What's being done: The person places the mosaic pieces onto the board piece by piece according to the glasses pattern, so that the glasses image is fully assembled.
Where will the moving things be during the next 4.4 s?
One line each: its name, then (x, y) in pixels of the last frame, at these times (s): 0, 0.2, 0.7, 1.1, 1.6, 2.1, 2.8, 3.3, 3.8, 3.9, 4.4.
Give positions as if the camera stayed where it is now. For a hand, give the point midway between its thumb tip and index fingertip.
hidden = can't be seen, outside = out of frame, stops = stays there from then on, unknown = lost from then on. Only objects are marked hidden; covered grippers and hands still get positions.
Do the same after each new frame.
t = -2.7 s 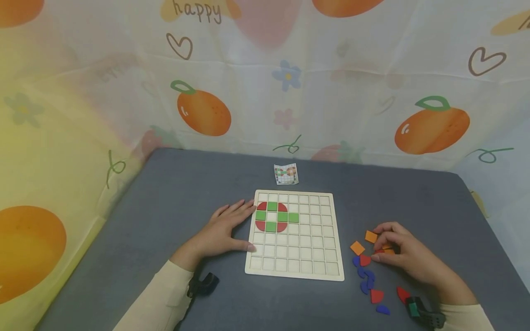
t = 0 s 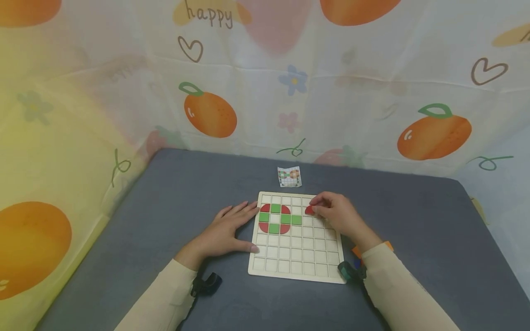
right hand: (307, 206) (305, 206) (304, 207) (307, 205) (335, 208) (372, 213) (363, 238) (362, 239) (364, 241) (363, 241) (361, 234)

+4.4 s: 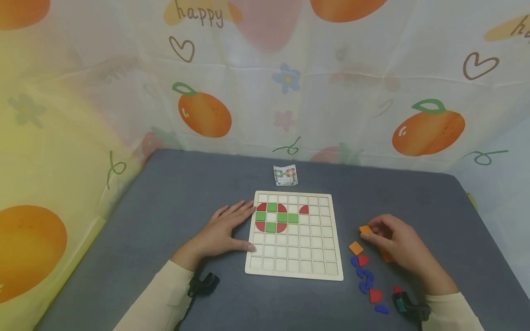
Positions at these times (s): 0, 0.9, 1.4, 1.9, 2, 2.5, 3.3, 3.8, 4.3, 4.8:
orange square tile: (365, 230) (311, 219) (303, 217) stops
right hand: (357, 231) (306, 222) (298, 218) (297, 218) (296, 219) (296, 219) (322, 209) (358, 216) (365, 236) (358, 255)

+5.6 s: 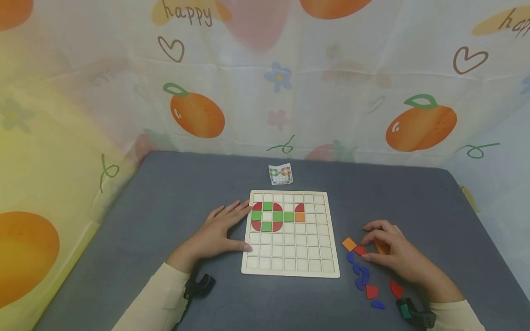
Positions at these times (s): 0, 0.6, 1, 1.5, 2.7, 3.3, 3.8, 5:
red quarter-circle tile: (360, 250) (359, 247) (359, 240) (343, 234) (300, 227) stops
right hand: (356, 251) (355, 248) (355, 242) (338, 237) (297, 228) (297, 229) (299, 229) (310, 212)

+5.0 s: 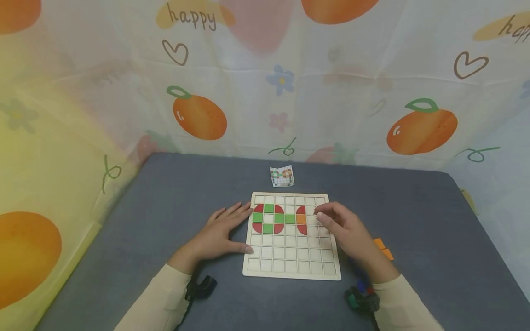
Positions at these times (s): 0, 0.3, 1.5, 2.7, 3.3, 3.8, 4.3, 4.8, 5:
orange square tile: (348, 245) (348, 245) (348, 244) (350, 234) (331, 217) (313, 210) stops
right hand: (311, 214) (332, 211) (341, 243) (343, 233) (326, 219) (309, 211) stops

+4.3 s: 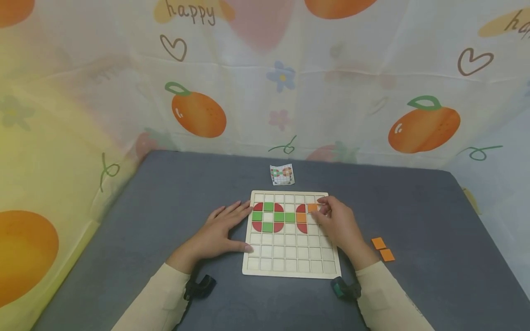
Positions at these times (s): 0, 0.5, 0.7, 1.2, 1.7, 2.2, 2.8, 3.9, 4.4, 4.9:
red quarter-circle tile: (374, 293) (374, 293) (374, 293) (374, 293) (374, 293) (374, 293) (374, 293) (370, 286) (371, 281) (374, 254)
right hand: (310, 207) (309, 207) (309, 207) (311, 201) (332, 201) (362, 213) (364, 252) (361, 284) (364, 280) (363, 258)

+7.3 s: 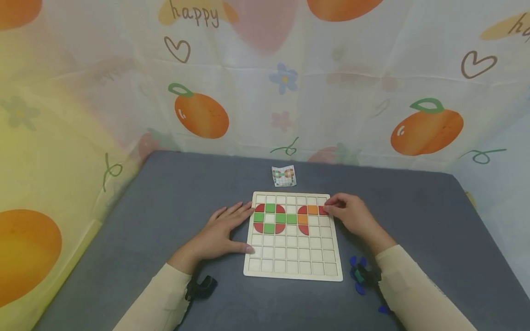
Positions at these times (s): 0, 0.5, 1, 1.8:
right hand: (319, 206) (321, 206) (335, 207) (369, 241)

